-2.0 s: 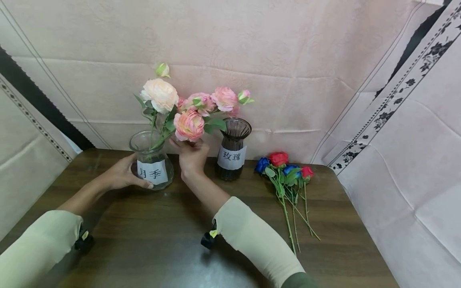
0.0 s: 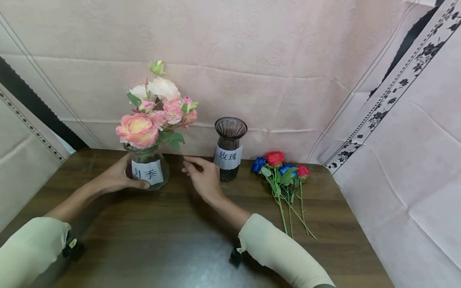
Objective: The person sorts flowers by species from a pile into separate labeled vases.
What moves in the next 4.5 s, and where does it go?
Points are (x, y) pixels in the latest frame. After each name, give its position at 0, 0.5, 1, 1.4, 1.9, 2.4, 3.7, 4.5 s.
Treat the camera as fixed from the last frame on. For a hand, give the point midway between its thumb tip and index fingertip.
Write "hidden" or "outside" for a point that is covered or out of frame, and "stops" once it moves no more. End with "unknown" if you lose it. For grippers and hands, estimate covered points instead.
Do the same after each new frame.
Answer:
left hand: (146, 167) (129, 158) (127, 168) (146, 178) (179, 173) (192, 167) (225, 157) (223, 158)
right hand: (182, 159) (209, 158) (239, 156) (257, 157) (277, 163) (289, 175) (279, 213) (277, 213)

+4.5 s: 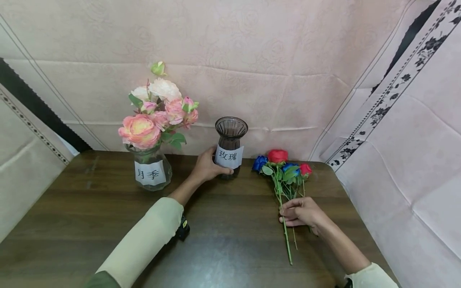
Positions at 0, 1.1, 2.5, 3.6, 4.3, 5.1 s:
large red rose: (278, 174) (299, 152) (339, 119) (316, 109) (280, 103) (269, 109)
right hand: (279, 211) (273, 179) (293, 130) (265, 118) (247, 128) (265, 152)

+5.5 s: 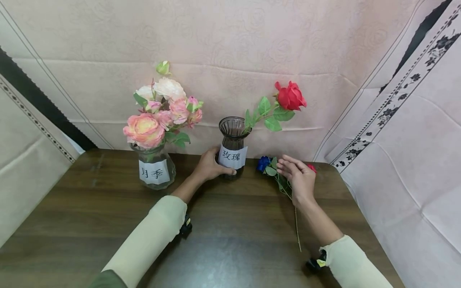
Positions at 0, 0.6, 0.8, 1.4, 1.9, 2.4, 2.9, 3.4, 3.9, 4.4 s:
dark blue rose: (272, 173) (272, 173) (272, 173) (272, 173) (272, 173) (278, 175) (280, 172) (287, 158) (303, 147) (322, 139)
right hand: (283, 157) (293, 167) (296, 170) (303, 181) (299, 202) (293, 209) (292, 204) (287, 194) (288, 182) (291, 170)

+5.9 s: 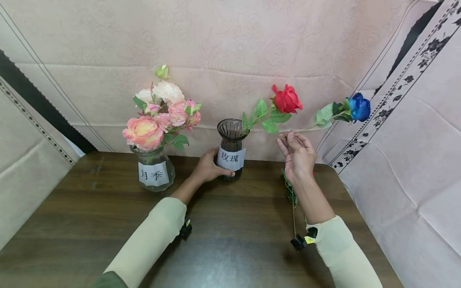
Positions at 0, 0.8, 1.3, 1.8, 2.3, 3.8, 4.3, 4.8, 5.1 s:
dark blue rose: (331, 118) (316, 109) (284, 107) (283, 122) (275, 122) (268, 121) stops
right hand: (289, 132) (269, 124) (245, 130) (241, 139) (243, 144) (288, 172) (298, 191) (294, 211) (291, 218)

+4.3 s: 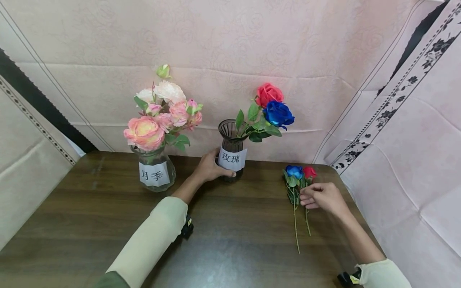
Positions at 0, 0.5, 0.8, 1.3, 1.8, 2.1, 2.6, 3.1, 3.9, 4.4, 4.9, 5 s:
lighter blue rose: (293, 182) (293, 182) (294, 184) (287, 181) (285, 177) (284, 174) (288, 161) (297, 149) (321, 130) (328, 121) (319, 117) (316, 116)
right hand: (300, 192) (296, 212) (292, 219) (293, 211) (284, 208) (279, 205) (274, 190) (275, 177) (282, 148) (285, 130) (275, 125) (271, 126)

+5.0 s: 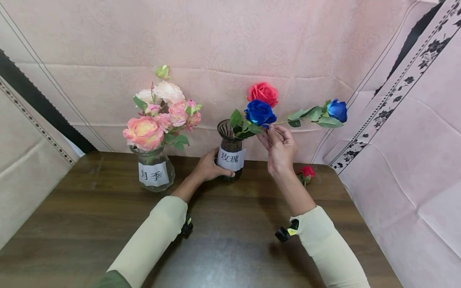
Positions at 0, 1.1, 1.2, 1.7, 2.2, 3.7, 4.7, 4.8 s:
lighter blue rose: (313, 116) (288, 121) (289, 122) (285, 118) stops
right hand: (269, 126) (246, 133) (249, 132) (249, 135) (250, 140) (299, 170) (300, 207) (299, 207)

